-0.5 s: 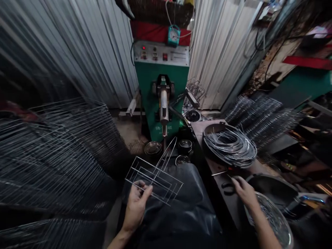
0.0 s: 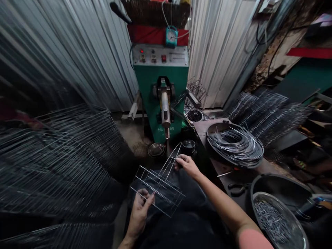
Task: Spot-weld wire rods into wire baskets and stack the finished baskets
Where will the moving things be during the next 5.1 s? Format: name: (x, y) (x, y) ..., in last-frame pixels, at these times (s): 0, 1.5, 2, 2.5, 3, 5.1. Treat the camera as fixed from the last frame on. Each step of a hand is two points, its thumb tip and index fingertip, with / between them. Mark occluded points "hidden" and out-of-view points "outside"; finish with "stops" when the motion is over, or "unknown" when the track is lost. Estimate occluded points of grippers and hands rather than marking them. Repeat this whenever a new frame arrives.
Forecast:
rectangular wire basket: (158, 190) (157, 180) (153, 166) (155, 166) (154, 164) outside
left hand: (153, 195)/(148, 192) (171, 154)/(167, 155) (168, 145)/(165, 145) (168, 144)/(164, 144) (167, 141)/(162, 142) unknown
right hand: (176, 158)/(177, 163) (174, 148)/(174, 153) (171, 141)/(172, 144) (174, 153)/(172, 155) (173, 161)/(172, 168) unknown

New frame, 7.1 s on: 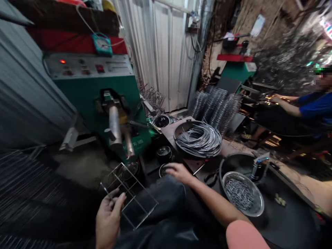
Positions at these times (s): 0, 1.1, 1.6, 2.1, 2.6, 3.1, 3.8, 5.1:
rectangular wire basket: (130, 196) hidden hidden hidden (110, 186) (117, 174) (122, 169) (121, 172)
curved wire handle rods: hidden hidden (192, 124) (183, 114) (139, 160) (144, 153) stops
right hand: (161, 175)/(157, 174) (189, 140)/(188, 141) (194, 125)/(192, 124) (187, 113)/(186, 114) (147, 156)/(150, 157) (151, 148)/(151, 149) (149, 147)/(150, 149) (149, 146)/(150, 147)

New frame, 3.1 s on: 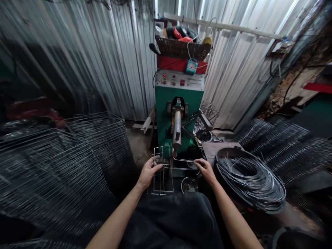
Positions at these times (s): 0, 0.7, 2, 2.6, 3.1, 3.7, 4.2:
rectangular wire basket: (162, 170) (166, 168) (164, 170) (164, 170) (164, 169) (167, 165) (168, 166)
curved wire handle rods: (187, 163) (187, 163) (187, 162) (187, 162) (192, 163) (185, 156) (185, 157)
left hand: (162, 164)/(160, 156) (166, 162)/(164, 155) stops
right hand: (195, 162)/(193, 163) (192, 159)/(191, 161) (192, 158)/(191, 160) (191, 159)/(191, 160) (205, 165)/(202, 162) (184, 160)/(184, 160) (183, 159)/(182, 160)

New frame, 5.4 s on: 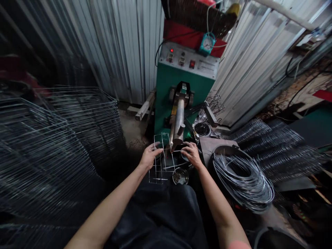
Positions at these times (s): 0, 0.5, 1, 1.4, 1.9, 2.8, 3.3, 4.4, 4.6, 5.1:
rectangular wire basket: (161, 159) (137, 191) (141, 240) (156, 221) (152, 207) (159, 189) (165, 169) (167, 164) (166, 164) (164, 159)
curved wire handle rods: (182, 151) (187, 158) (188, 165) (188, 170) (182, 163) (184, 165) (187, 151) (189, 149) (187, 148) (185, 145)
left hand: (164, 149)/(160, 143) (123, 179)/(127, 166) unknown
right hand: (181, 150)/(181, 151) (209, 184)/(209, 169) outside outside/(184, 247) (186, 172)/(186, 172) (177, 161)/(177, 160) (181, 148)/(180, 149) (181, 145)/(181, 148) (179, 145)/(179, 148) (179, 141)/(180, 146)

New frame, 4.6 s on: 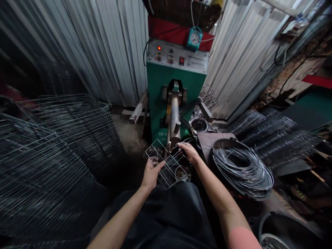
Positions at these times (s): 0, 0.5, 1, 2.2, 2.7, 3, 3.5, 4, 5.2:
rectangular wire basket: (166, 165) (164, 160) (164, 160) (151, 211) (143, 197) (149, 194) (145, 217) (148, 217) outside
curved wire handle rods: (186, 145) (183, 143) (182, 144) (184, 161) (182, 157) (185, 157) (178, 170) (178, 155) (174, 166)
left hand: (164, 161)/(157, 160) (163, 155)/(155, 157) (162, 154)/(154, 156) (144, 191)/(135, 188) (140, 191)/(130, 182) (145, 195)/(136, 188) (144, 219)/(133, 216) (133, 212)/(126, 208) (153, 174)/(156, 165)
right hand: (177, 144)/(178, 146) (177, 140)/(178, 145) (176, 139)/(178, 144) (167, 159)/(170, 165) (205, 186)/(206, 188) outside outside (269, 241)/(268, 242) (190, 172)/(187, 166)

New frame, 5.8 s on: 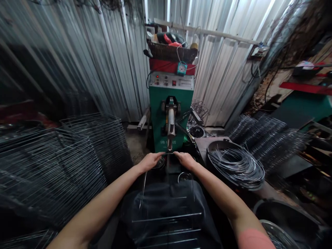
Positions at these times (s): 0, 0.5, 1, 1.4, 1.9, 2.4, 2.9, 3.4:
rectangular wire basket: (167, 221) (166, 211) stops
left hand: (161, 157)/(165, 154) (163, 153)/(166, 151) (163, 152)/(166, 151) (164, 152)/(166, 152) (164, 152)/(166, 152) (163, 152)/(166, 152) (163, 152)/(166, 151) (157, 153)/(158, 149)
right hand: (177, 157)/(173, 153) (175, 153)/(172, 150) (175, 153)/(172, 150) (175, 152)/(172, 151) (176, 152)/(172, 151) (175, 153)/(172, 151) (175, 151)/(174, 153) (179, 151)/(180, 157)

